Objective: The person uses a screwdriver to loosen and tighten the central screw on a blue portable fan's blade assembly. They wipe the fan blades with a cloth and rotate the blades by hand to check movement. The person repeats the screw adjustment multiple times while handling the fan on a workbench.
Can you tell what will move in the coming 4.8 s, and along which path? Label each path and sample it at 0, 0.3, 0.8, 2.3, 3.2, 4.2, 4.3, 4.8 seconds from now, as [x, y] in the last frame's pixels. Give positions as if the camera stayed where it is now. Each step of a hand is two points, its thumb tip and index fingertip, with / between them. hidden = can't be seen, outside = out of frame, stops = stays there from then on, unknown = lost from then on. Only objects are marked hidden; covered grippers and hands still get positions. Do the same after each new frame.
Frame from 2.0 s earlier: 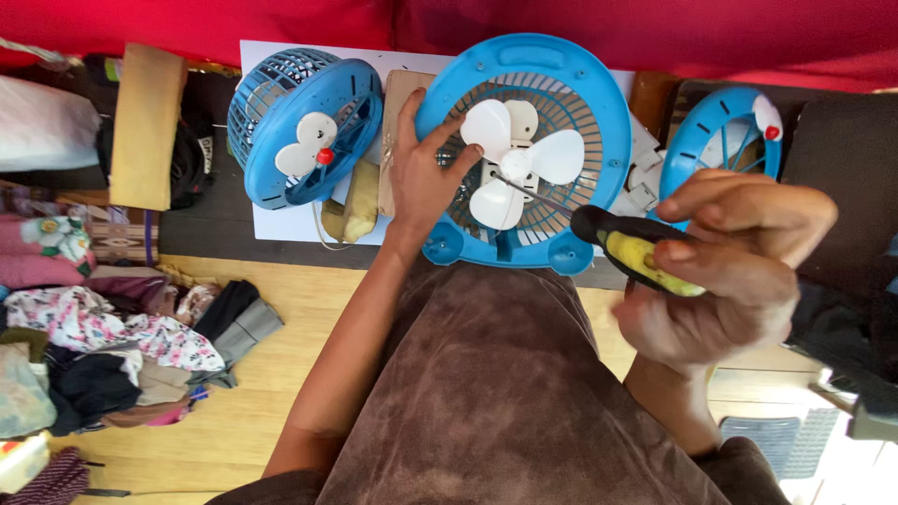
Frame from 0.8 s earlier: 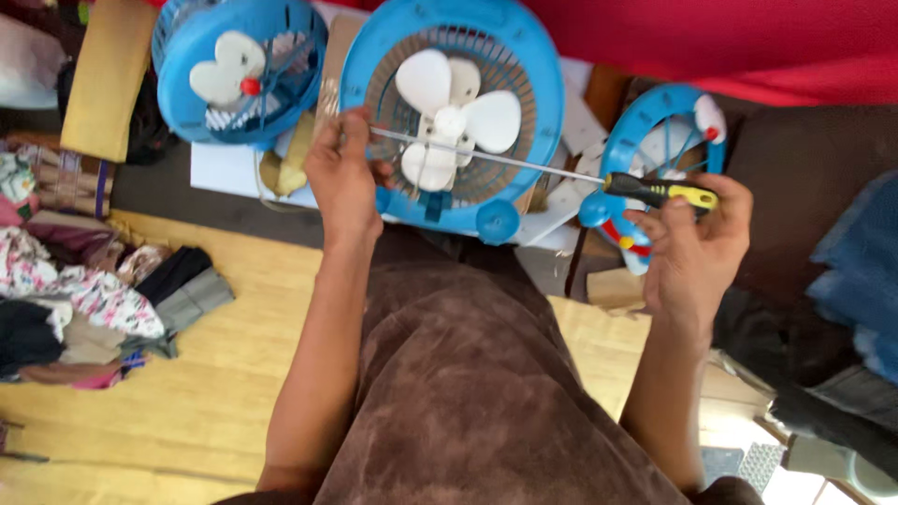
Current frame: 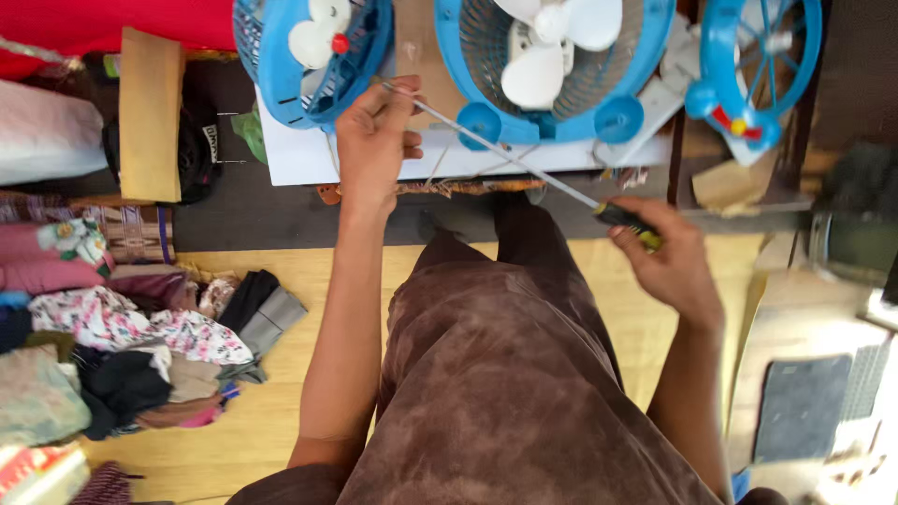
black and yellow screwdriver: [568, 191] [592, 215] [619, 216] [726, 127] [766, 110] stops
open blue fan housing: [554, 42] [554, 42] [554, 42] [554, 42] [554, 42] [554, 42] [554, 42] [504, 51]
white three-blade fan propeller: [551, 25] [551, 25] [551, 25] [551, 25] [551, 25] [551, 25] [551, 25] [501, 50]
left hand: [403, 86]/[416, 83] [431, 100]/[454, 109] [579, 144]/[575, 118] [625, 129]/[622, 80] [661, 117]/[646, 74] [535, 112]/[516, 92] [485, 94]/[470, 81] [422, 54]/outside
right hand: [610, 228]/[613, 201] [625, 249]/[632, 227] [648, 263]/[647, 249] [726, 161]/[732, 146] [717, 159]/[769, 124] [645, 159]/[674, 105] [620, 150]/[649, 93] [465, 95]/[513, 5]

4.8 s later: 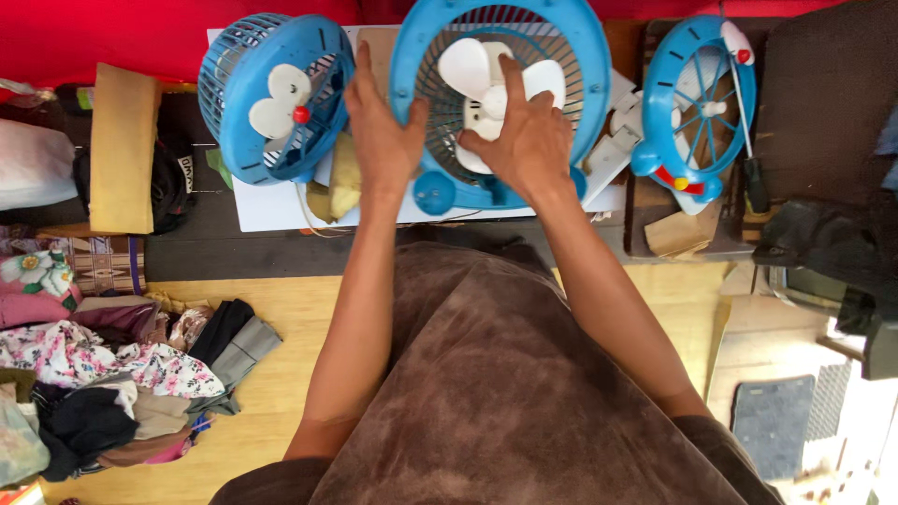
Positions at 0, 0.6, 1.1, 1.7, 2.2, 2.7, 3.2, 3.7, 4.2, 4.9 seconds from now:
left hand: [419, 100]/[357, 43] [424, 94]/[397, 41] [423, 100]/[393, 40] [416, 105]/[385, 45] [417, 103]/[387, 46] [423, 102]/[395, 50] [428, 46]/outside [422, 45]/outside [422, 47]/[414, 3] [421, 52]/[414, 9]
right hand: [462, 141]/[510, 56] [465, 125]/[507, 63] [467, 125]/[506, 73] [477, 122]/[493, 81] [482, 127]/[493, 89] [482, 127]/[491, 88] [481, 122]/[501, 87] stops

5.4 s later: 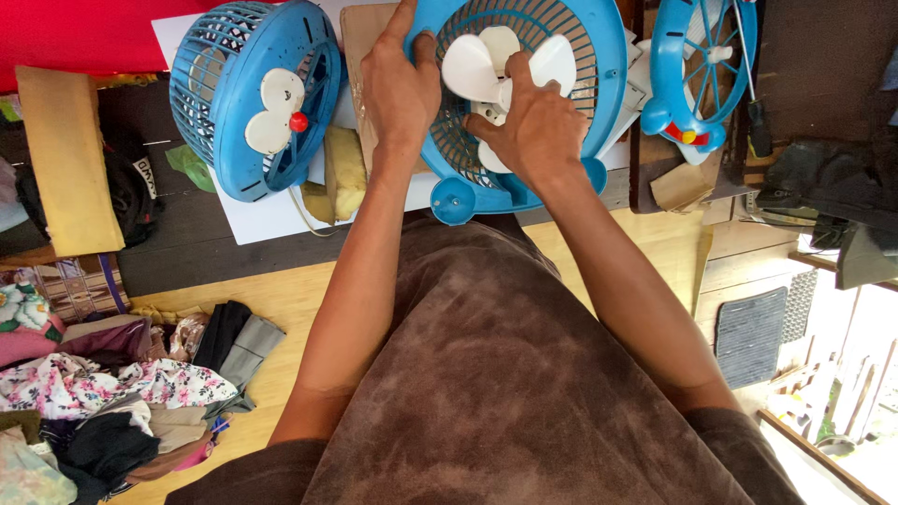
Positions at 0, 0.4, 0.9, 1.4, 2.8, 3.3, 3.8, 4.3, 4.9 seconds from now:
open blue fan housing: [518, 87] [519, 87] [523, 87] [521, 87] [550, 88] [557, 92] [567, 91] [532, 83] [524, 98]
left hand: [424, 31]/outside [420, 35]/outside [424, 28]/outside [409, 62]/[386, 30] [459, 130]/[455, 111] [456, 154]/[420, 125] [475, 154]/[451, 118] [432, 140]/[409, 114] [460, 22]/outside
right hand: [468, 127]/[516, 67] [470, 125]/[506, 60] [470, 117]/[510, 45] [619, 91]/[677, 57] [625, 112]/[627, 91] [626, 130]/[660, 87] [635, 122]/[642, 86] [592, 123]/[672, 48] [469, 144]/[536, 43]

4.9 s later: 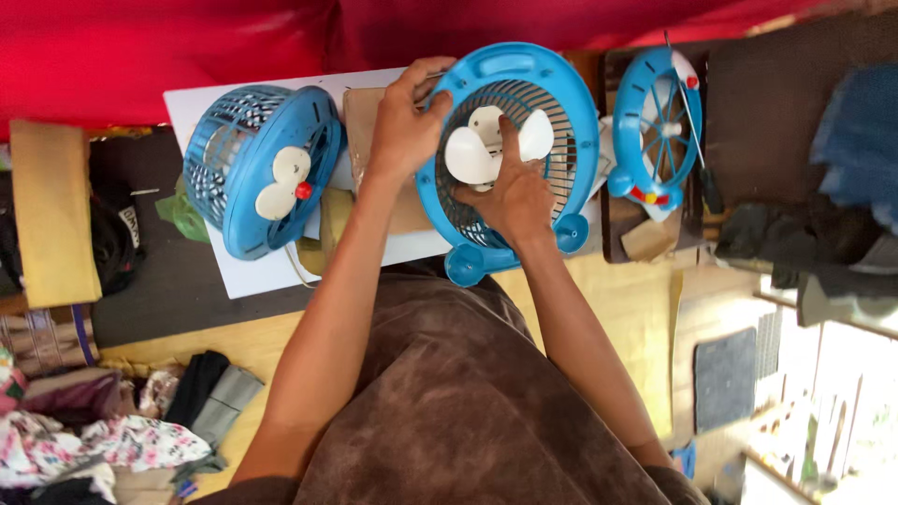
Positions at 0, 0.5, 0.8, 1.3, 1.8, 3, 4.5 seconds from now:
open blue fan housing: [505, 157] [524, 164] [530, 160] [529, 164] [532, 162] [536, 164] [612, 148]
white three-blade fan propeller: [501, 157] [512, 175] [505, 173] [507, 182] [512, 182] [519, 184] [616, 158]
left hand: [448, 95]/[452, 62] [478, 126]/[484, 84] [478, 115]/[483, 69] [473, 123]/[480, 81] [475, 120]/[485, 77] [493, 121]/[504, 80] [532, 145]/[540, 102]
right hand: [457, 195]/[513, 111] [481, 178]/[515, 140] [474, 185]/[509, 143] [474, 191]/[544, 136] [473, 189]/[566, 144] [479, 193]/[565, 142] [587, 165]/[574, 117]

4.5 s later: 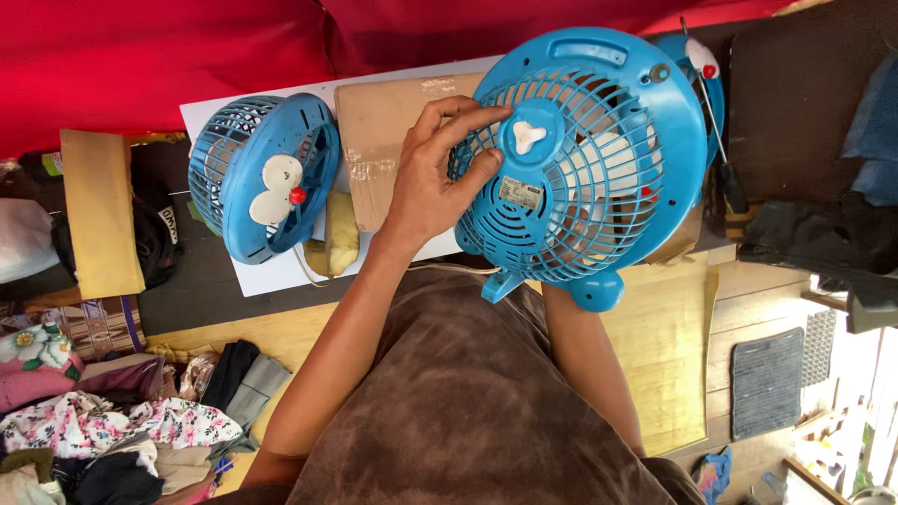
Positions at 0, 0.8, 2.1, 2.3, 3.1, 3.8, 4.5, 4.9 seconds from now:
open blue fan housing: [582, 161] [559, 159] [474, 158] stops
white three-blade fan propeller: [600, 168] [546, 150] [461, 173] [464, 175] [441, 184] stops
blue fan with cartoon face: [265, 175] [265, 175] [265, 175] [265, 175] [291, 166] [298, 160] stops
left hand: [496, 158]/[501, 113] [450, 147]/[451, 103] [388, 139]/[397, 127] [389, 149]/[382, 123] [279, 230]/[219, 181] [286, 225]/[246, 179] [270, 223]/[230, 182] [272, 202]/[234, 177]
right hand: [558, 179]/[557, 123] [557, 177]/[577, 124] [445, 191]/[503, 125] [453, 186]/[507, 128] [315, 231]/[321, 175] [301, 191]/[265, 142] [339, 245]/[355, 219] [388, 238]/[395, 225]

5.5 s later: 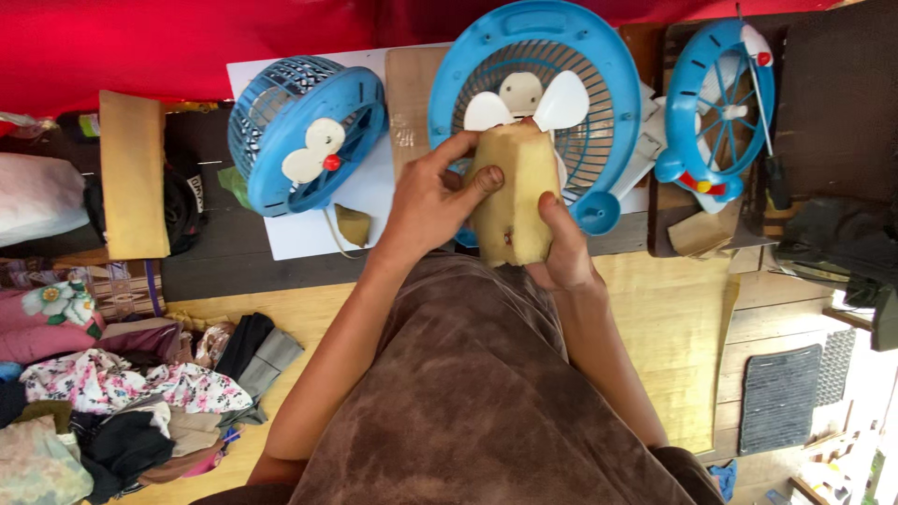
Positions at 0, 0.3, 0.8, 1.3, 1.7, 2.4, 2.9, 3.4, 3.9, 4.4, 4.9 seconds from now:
open blue fan housing: [536, 119] [536, 119] [525, 126] [529, 122] [523, 118] [525, 118] [524, 116] [518, 117] [520, 113] [522, 122] [528, 120]
yellow sponge: [514, 194] [517, 112] [486, 76] [476, 93] [469, 77] [474, 171] [467, 162] [472, 183] [497, 196] [497, 205] [547, 213]
left hand: [495, 182]/[484, 151] [420, 124]/[410, 89] [419, 139]/[425, 99] [422, 135]/[429, 98] [419, 131]/[426, 92] [425, 127]/[429, 94] [425, 132]/[429, 91] [440, 142]/[422, 69] [435, 148]/[419, 85] [455, 219]/[440, 177] [462, 214]/[452, 179]
right hand: [547, 187]/[511, 151] [500, 151]/[531, 77] [481, 121]/[474, 59] [480, 137]/[465, 78] [464, 125]/[460, 54] [468, 212]/[463, 157] [454, 206]/[458, 145] [460, 224]/[462, 169] [478, 236]/[488, 180] [481, 242]/[494, 187] [519, 246]/[542, 193]

